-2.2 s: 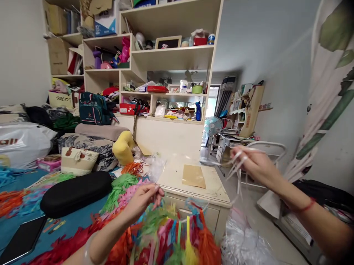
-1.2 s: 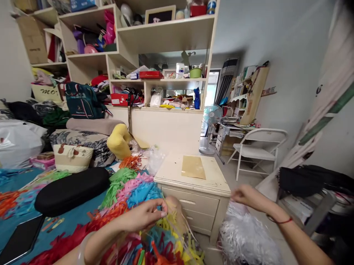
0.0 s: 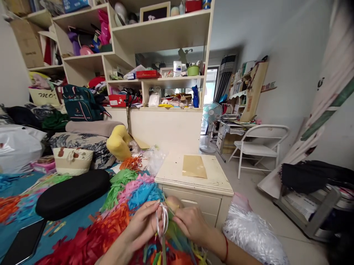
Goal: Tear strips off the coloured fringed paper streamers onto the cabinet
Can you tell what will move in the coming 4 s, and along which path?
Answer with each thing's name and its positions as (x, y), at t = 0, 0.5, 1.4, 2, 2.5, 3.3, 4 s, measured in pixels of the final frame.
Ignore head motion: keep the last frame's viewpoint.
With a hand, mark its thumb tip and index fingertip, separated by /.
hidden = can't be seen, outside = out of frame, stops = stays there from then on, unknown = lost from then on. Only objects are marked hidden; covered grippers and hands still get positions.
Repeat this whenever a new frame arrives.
multicoloured fringed paper streamer with white ribbon: (171, 248) (162, 249) (175, 247) (168, 244) (169, 245) (171, 248) (177, 252)
left hand: (162, 204)/(161, 218) (165, 205)/(173, 204) (177, 214)/(179, 222) (167, 194)/(172, 199) (172, 198)/(178, 208) (187, 217)/(190, 217) (176, 209)/(182, 209)
right hand: (173, 217)/(177, 225) (166, 233)/(172, 237) (173, 213)/(180, 221) (172, 206)/(173, 216) (181, 216)/(182, 223) (180, 203)/(184, 208) (187, 206)/(183, 210)

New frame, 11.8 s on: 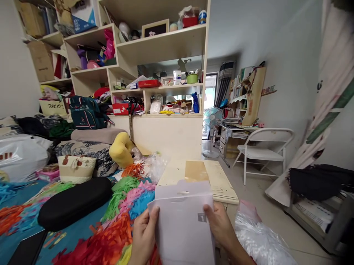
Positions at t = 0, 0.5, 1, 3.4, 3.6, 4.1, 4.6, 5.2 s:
white paper packaging envelope: (184, 230) (184, 218) (174, 222) (183, 240) (183, 241) (181, 243) (183, 241) (188, 255)
left hand: (159, 208)/(164, 212) (160, 217)/(165, 216) (150, 216)/(152, 209) unknown
right hand: (200, 200)/(192, 208) (203, 211)/(193, 219) unknown

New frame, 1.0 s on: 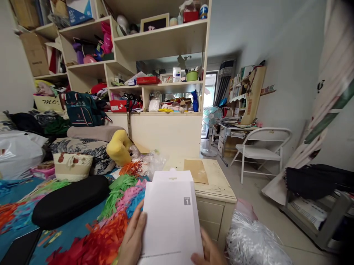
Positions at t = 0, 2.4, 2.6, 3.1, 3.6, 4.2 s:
white paper packaging envelope: (171, 221) (181, 238) (180, 239) (178, 241) (181, 240) (185, 254)

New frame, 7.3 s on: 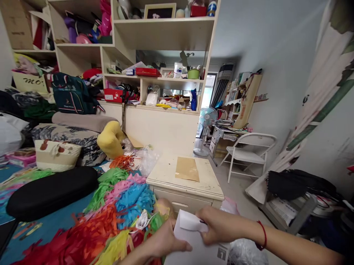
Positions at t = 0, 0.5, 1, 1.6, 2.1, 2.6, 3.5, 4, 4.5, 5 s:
white paper packaging envelope: (196, 245) (200, 248) (200, 247) (191, 245) (189, 247) (190, 253) (181, 242) (180, 226) (184, 224) (194, 237)
tan sticker backing sheet: (187, 169) (187, 169) (187, 169) (187, 169) (187, 169) (187, 169) (187, 169) (187, 169) (184, 178) (197, 208)
left hand: (191, 253)/(196, 239) outside/(196, 246) (192, 255)/(194, 242) (186, 246)/(188, 232) (186, 236)/(185, 228) (188, 237)/(186, 229) (179, 216)/(180, 224) (177, 213)/(176, 220) (179, 213)/(179, 219) (184, 228)/(180, 231)
right hand: (209, 239)/(207, 236) (205, 250)/(198, 245) (204, 242)/(199, 237) (192, 228)/(204, 233) (192, 231)/(196, 231) (192, 238)/(190, 233) (192, 230)/(208, 239) (185, 208)/(189, 213) (195, 185)/(193, 186) (197, 203)/(201, 219)

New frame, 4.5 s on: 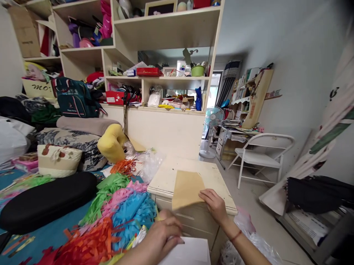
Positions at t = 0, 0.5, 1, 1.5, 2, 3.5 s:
white paper packaging envelope: (188, 253) outside outside outside outside outside
tan sticker backing sheet: (188, 189) (206, 249) (212, 263) outside stops
left hand: (182, 237)/(182, 245) (188, 261)/(184, 264) outside outside outside outside
right hand: (201, 197)/(199, 197) (205, 231)/(210, 253) (207, 246)/(200, 233) (203, 244)/(203, 244) (203, 244)/(202, 253) (210, 241)/(203, 238)

